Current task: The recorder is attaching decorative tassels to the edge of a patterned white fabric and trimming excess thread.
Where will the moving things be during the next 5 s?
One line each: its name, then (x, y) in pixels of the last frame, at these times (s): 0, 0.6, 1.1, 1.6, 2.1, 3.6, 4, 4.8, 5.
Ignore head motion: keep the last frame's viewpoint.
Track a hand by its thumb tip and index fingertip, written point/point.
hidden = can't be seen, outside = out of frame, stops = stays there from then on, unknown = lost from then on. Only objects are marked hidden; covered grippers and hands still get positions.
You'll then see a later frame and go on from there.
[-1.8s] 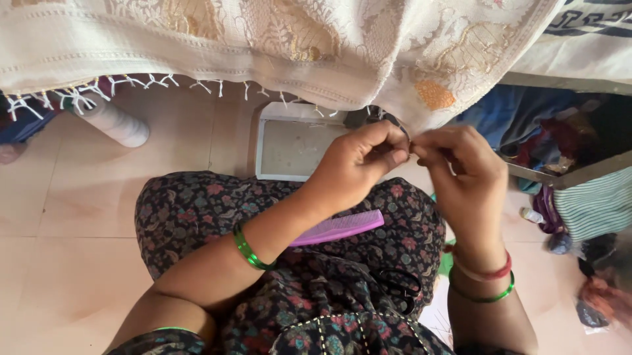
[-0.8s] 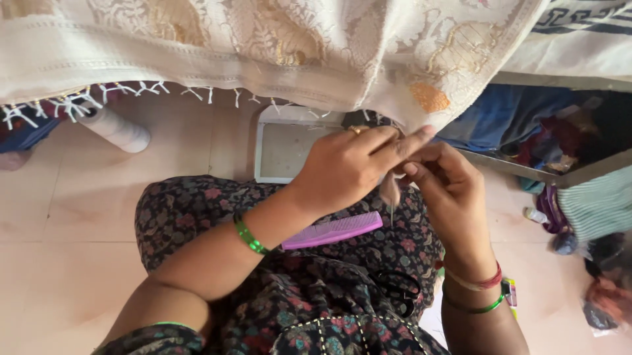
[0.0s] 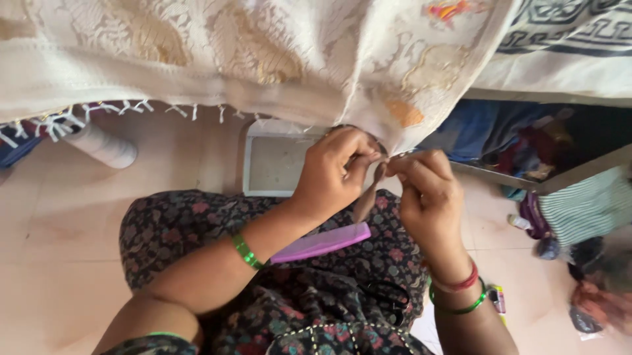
white patterned fabric: (272, 57) (264, 60) (262, 62) (263, 66) (261, 66) (268, 72) (273, 82) (293, 74) (282, 71)
black-handled scissors: (380, 299) (380, 299) (380, 299) (380, 299) (380, 299) (380, 299) (348, 295) (439, 267) (432, 248)
pale pink thread bundle: (366, 200) (392, 165) (371, 177) (385, 165) hidden (382, 160) (365, 170) (384, 134) (379, 141)
left hand: (372, 153)/(366, 155) (387, 173)/(388, 167) (372, 162)/(374, 161) (381, 171)/(371, 165) (387, 176)/(381, 170) (377, 173)/(375, 170) (370, 161)/(368, 162) (378, 138)/(378, 137) (367, 146)/(372, 142)
right hand: (410, 179)/(390, 167) (403, 177)/(400, 170) (385, 166)/(381, 161) (398, 168)/(396, 159) (440, 159)/(448, 155) (381, 184)/(383, 184) (370, 289)/(368, 285) (435, 314)/(435, 300) (450, 291)/(448, 285)

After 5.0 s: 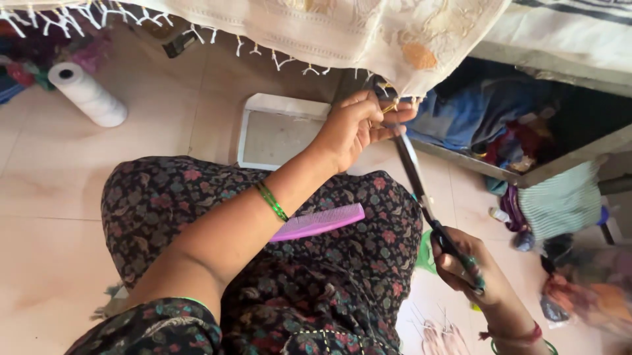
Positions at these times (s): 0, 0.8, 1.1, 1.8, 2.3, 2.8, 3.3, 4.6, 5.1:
black-handled scissors: (431, 215) (457, 181) (466, 180) (486, 171) (473, 172) (471, 166) (478, 170) (449, 143) (436, 136)
pale pink thread bundle: (389, 108) (365, 142) (357, 154) (359, 151) (362, 150) (359, 150) hidden hidden hidden
left hand: (376, 113)/(382, 108) (392, 101)/(398, 95) (398, 113)/(408, 106) (398, 111)/(408, 107) (387, 103)/(401, 102) (388, 106)/(395, 107) (394, 110)/(400, 101) (385, 113)/(395, 110) (387, 113)/(393, 117)
right hand: (442, 259)/(439, 256) (437, 222)/(465, 219) (447, 212)/(484, 218) (461, 201)/(495, 215) (459, 202)/(494, 212) (462, 196)/(496, 208) (468, 202)/(500, 207) (458, 193)/(490, 166) (439, 182)/(482, 166)

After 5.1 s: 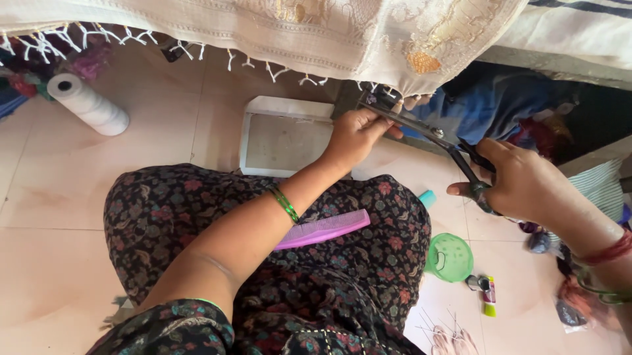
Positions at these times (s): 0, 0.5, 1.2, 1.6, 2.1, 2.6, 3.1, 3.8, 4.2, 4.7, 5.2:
white patterned fabric: (296, 35) (276, 31) stops
black-handled scissors: (442, 141) (436, 153) (350, 253) stops
pale pink thread bundle: hidden hidden (281, 198) (275, 179) (285, 153) (344, 158) (341, 187) (326, 210) (231, 128) hidden hidden
left hand: (391, 120)/(398, 124) (373, 131)/(379, 137) (271, 181)/(282, 185) (253, 153)/(266, 156) (277, 156)/(275, 151) (289, 171)/(284, 170) (333, 204)/(332, 202) (330, 196)/(335, 192) (250, 142)/(250, 138) (251, 156)/(249, 156) (251, 152)/(250, 152)
right hand: (447, 189)/(492, 172) (448, 198)/(469, 183) (357, 219)/(348, 211) (309, 199)/(303, 188) (340, 142)/(340, 140) (413, 136)/(411, 144) (361, 173)/(367, 172) (370, 197)/(377, 188) (349, 185)/(347, 177) (347, 128)/(351, 128) (345, 114)/(347, 110)

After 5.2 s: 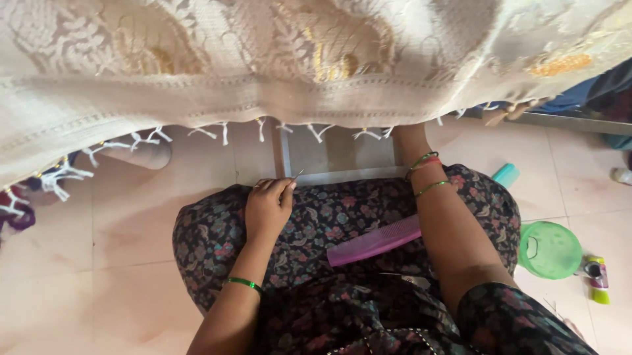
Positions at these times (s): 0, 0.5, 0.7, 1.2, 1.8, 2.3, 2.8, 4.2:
right hand: (393, 101)/(393, 94) (389, 125)/(392, 115) (395, 117)/(409, 108) (409, 110)/(412, 114) (414, 96)/(429, 85) (409, 93)/(416, 86) (368, 130)/(359, 124) (404, 97)/(410, 94)

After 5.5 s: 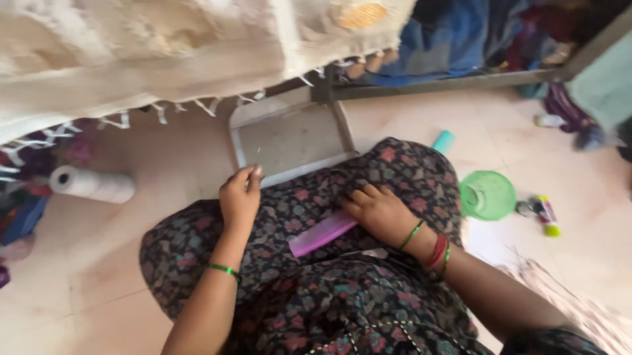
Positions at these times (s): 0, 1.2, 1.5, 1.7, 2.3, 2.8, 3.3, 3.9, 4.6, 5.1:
white patterned fabric: (197, 47) (197, 47) (197, 47) (197, 47) (197, 47) (197, 47) (197, 47) (197, 47) (196, 36) (212, 41)
purple comb: (322, 234) (501, 177) (457, 183) (458, 183) (438, 192) (479, 180) (473, 184) (345, 223) stops
pale pink thread bundle: hidden (422, 190) (420, 190) (416, 189) (415, 187) (410, 189) (407, 189) (358, 211) (429, 171) (394, 152)
left hand: (260, 168)/(259, 169) (399, 212)/(401, 208) (397, 208)/(397, 205) (393, 208)/(395, 205) (389, 204)/(391, 202) (389, 209)/(391, 204) (382, 205)/(383, 202) (356, 185)/(352, 168) (361, 101)/(344, 70) (356, 105)/(355, 97)
right hand: (357, 215)/(343, 203) (497, 211)/(503, 208) (477, 212)/(485, 205) (487, 212)/(496, 208) (482, 212)/(485, 212) (480, 213)/(483, 208) (486, 221)/(486, 216) (359, 178)/(354, 168) (433, 132)/(424, 118) (392, 126)/(388, 114)

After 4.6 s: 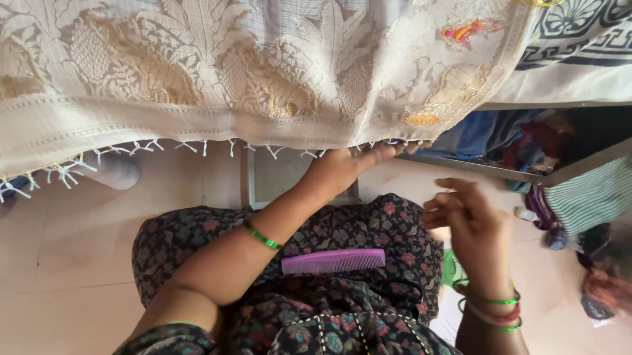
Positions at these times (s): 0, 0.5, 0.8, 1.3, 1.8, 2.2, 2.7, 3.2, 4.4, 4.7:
white patterned fabric: (267, 71) (278, 80) (280, 77) (286, 84) (285, 88) (283, 89) (283, 87) (274, 65) (268, 92) (267, 89)
pale pink thread bundle: (438, 231) (414, 208) (409, 195) (407, 192) (404, 192) (404, 192) (402, 194) (410, 186) (401, 223) (396, 221)
left hand: (392, 158)/(379, 127) (386, 160)/(385, 153) (376, 167)/(382, 170) (389, 188)/(392, 182) (391, 196)/(391, 190) (392, 198)/(393, 192) (392, 197)/(394, 189) (396, 192)/(395, 188) (424, 187)/(428, 192) (413, 176)/(419, 184)
right hand: (448, 199)/(443, 185) (416, 187)/(415, 175) (420, 185)/(414, 172) (424, 186)/(411, 169) (422, 186)/(407, 175) (423, 187)/(406, 171) (417, 183)/(408, 174) (429, 192)/(421, 185) (461, 176)/(475, 185) (453, 175)/(458, 187)

